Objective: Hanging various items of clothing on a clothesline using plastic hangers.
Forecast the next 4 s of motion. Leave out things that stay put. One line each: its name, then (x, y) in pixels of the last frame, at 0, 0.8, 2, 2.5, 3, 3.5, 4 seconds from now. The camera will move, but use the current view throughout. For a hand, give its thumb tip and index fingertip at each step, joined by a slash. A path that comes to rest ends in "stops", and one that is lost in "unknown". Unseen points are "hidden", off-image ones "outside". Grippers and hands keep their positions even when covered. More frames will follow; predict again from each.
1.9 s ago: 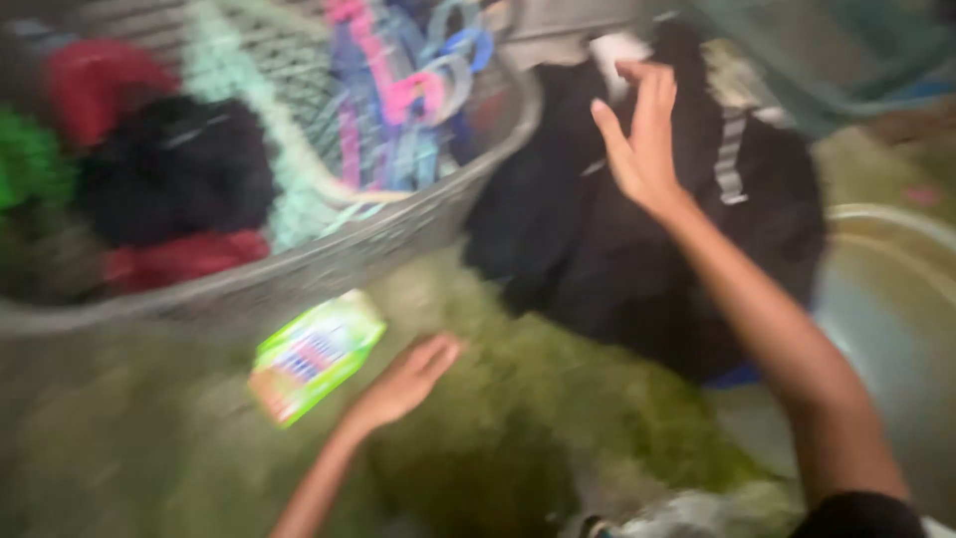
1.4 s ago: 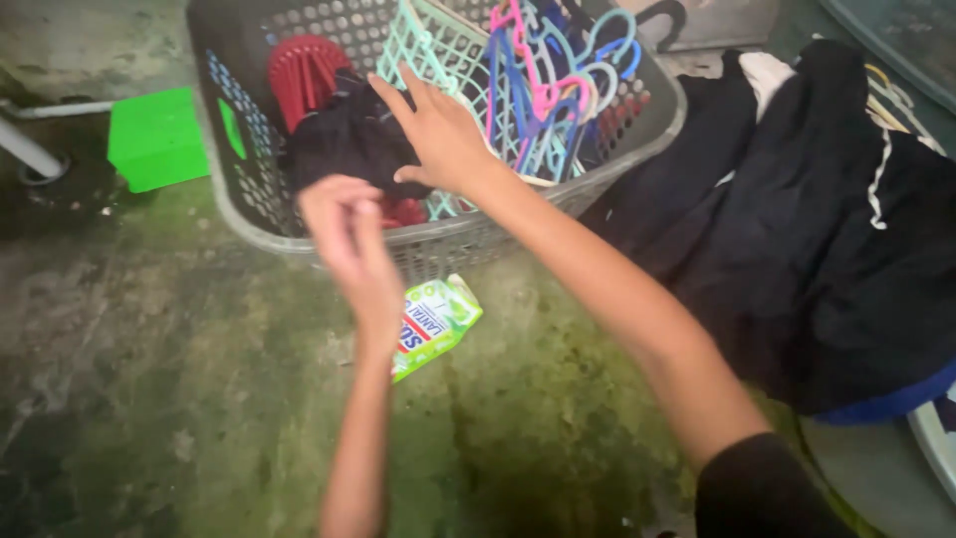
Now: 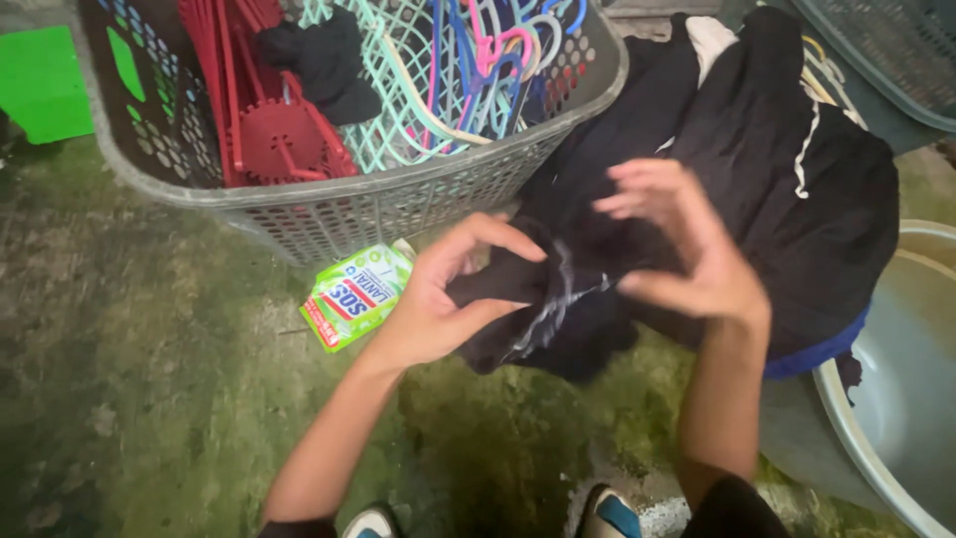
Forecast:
black shorts with grey stitching: (550, 306) (445, 291) (516, 334) (552, 292) (611, 289) (586, 278) (527, 275)
left hand: (523, 302)/(527, 253) (425, 282)/(432, 149) (471, 302)/(449, 259) (543, 395)/(509, 277) (529, 433)/(548, 373) (508, 411)/(498, 321) (530, 332)/(512, 265)
right hand: (627, 293)/(630, 195) (494, 291)/(485, 238) (591, 314)/(572, 298) (625, 157)/(603, 210) (750, 136)/(715, 192) (724, 131)/(687, 177) (537, 236)/(543, 214)

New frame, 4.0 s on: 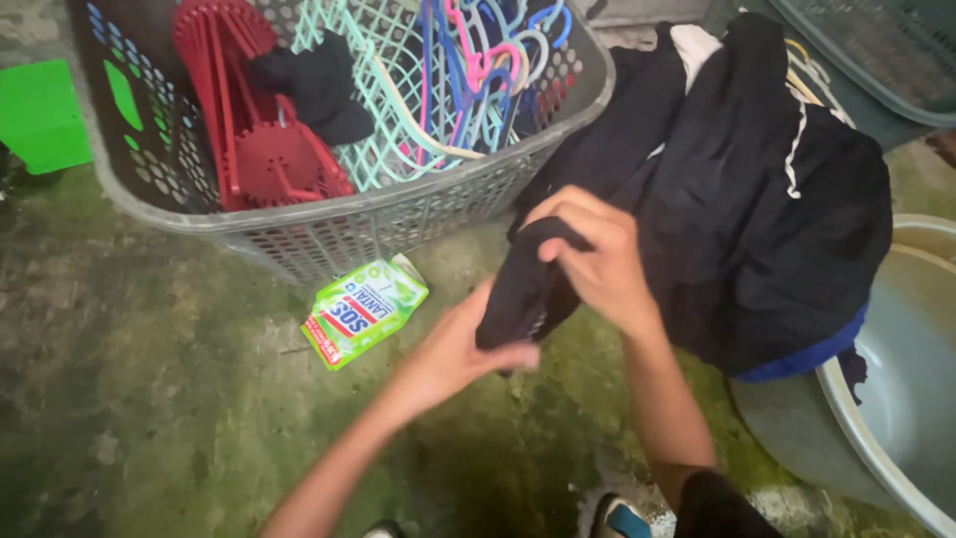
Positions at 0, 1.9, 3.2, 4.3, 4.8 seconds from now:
black shorts with grey stitching: (526, 284) (392, 315) (461, 272) (595, 334) (596, 371)
small blue plastic hanger: hidden hidden (626, 314) (701, 284) (737, 318)
left hand: (528, 339)/(509, 274) (373, 241)/(384, 228) (588, 296)/(585, 255) (589, 444)/(598, 416) (511, 337)/(497, 300)

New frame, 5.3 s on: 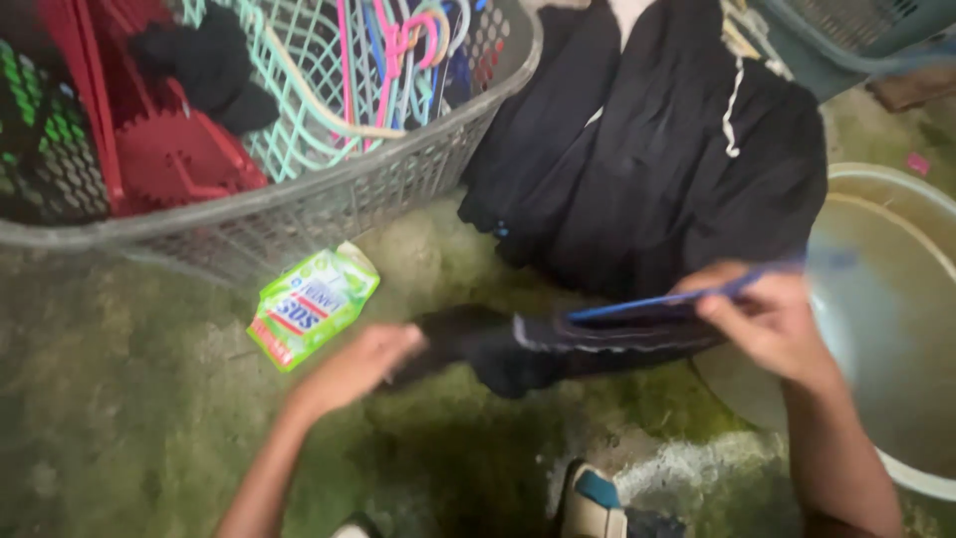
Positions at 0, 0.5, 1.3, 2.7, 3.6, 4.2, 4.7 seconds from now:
black shorts with grey stitching: (553, 344) (625, 252) (704, 151) stops
small blue plastic hanger: (695, 296) (709, 175) (726, 37) stops
small black cloth: hidden hidden outside outside outside outside (611, 79)
left hand: (407, 334)/(420, 338) (478, 305)/(495, 324) (884, 73)/(830, 112) unknown

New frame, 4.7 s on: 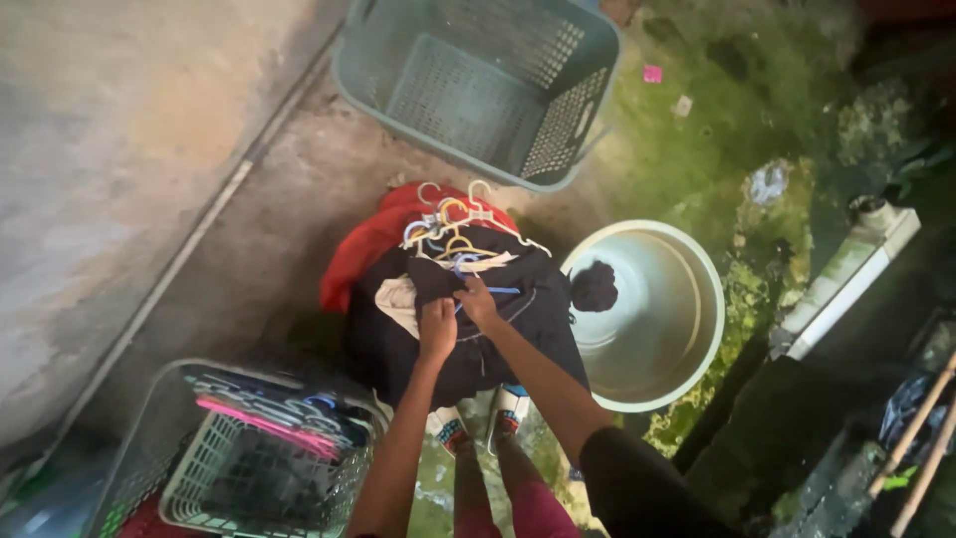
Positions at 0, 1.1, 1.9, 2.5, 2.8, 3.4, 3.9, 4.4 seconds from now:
large pale plastic basin: (639, 314) (619, 293) (653, 277) (769, 220) (633, 238) (587, 260) (573, 275) (586, 252)
small black cloth: (433, 279) (553, 267) (488, 264) stops
left hand: (450, 299)/(452, 306) (596, 302)/(589, 294) (583, 231)/(575, 225) (652, 188)/(635, 186) (526, 264)/(501, 259) (486, 294)/(467, 271) (477, 377)/(451, 356) (448, 356)/(422, 342)
right hand: (455, 292)/(461, 279) (653, 368)/(672, 374) (711, 341)/(720, 342) (889, 252)/(900, 260) (765, 227)/(778, 219) (688, 282)/(699, 268) (673, 337)/(672, 317) (711, 341)/(711, 302)

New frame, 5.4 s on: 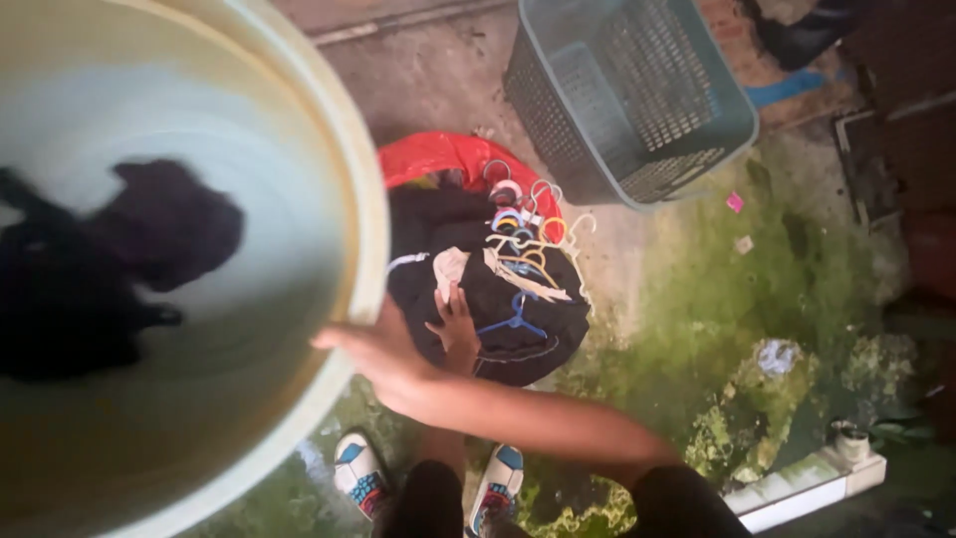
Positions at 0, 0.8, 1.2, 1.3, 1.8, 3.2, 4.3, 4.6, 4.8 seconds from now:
black shorts with grey stitching: (515, 332) (508, 330) (518, 324) (514, 321) (493, 258) (477, 249) outside outside outside
small blue plastic hanger: (517, 321) (517, 321) (522, 312) (517, 304) (479, 171) (479, 165) outside outside outside
large pale plastic basin: (149, 254) (316, 216) stops
bundle of dark clothes on hangers: (493, 291) (493, 309) (500, 315) (494, 312) (472, 229) (438, 259) stops
left hand: (478, 310)/(462, 273) (467, 334)/(454, 284) (474, 319)/(458, 276) (468, 306)/(451, 263) (437, 190)/(412, 138) (448, 197)/(427, 172) outside outside outside
right hand: (317, 336)/(326, 295) (552, 352)/(589, 300) (559, 335)/(574, 297) (557, 329)/(565, 301) (537, 204)/(547, 177) (496, 218)/(517, 182) outside outside outside

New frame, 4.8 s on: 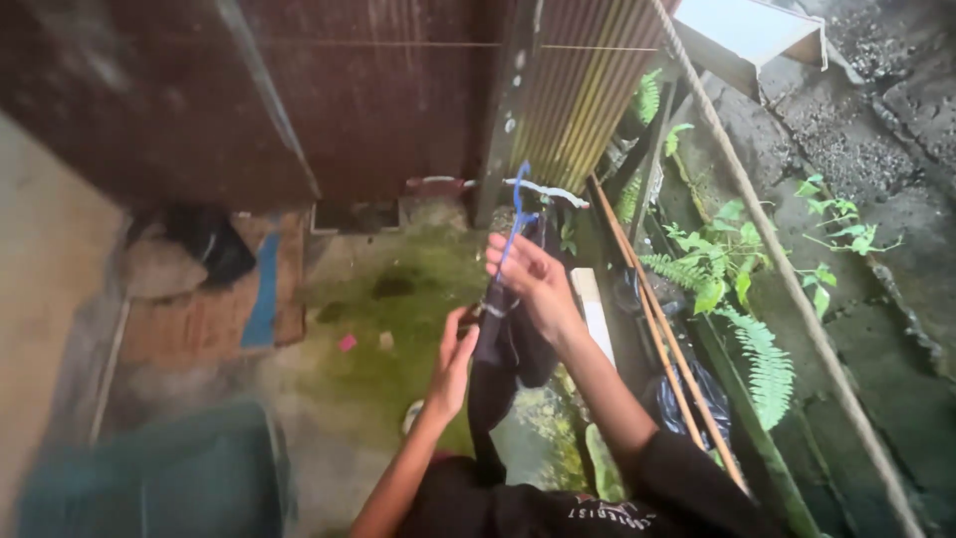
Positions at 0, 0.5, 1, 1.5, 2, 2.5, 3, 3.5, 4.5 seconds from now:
black shorts with grey stitching: (505, 344) (490, 67) outside outside outside (591, 144) (689, 480) outside outside
small blue plastic hanger: (517, 227) outside outside outside outside (670, 101) (834, 488) outside outside
left hand: (473, 330)/(477, 312) (479, 70)/(464, 23) outside outside outside (571, 110)/(579, 125) (613, 346)/(606, 367) outside outside
right hand: (509, 262)/(505, 232) (508, 24)/(521, 5) outside outside outside (651, 134)/(654, 136) (805, 531)/(793, 528) outside outside

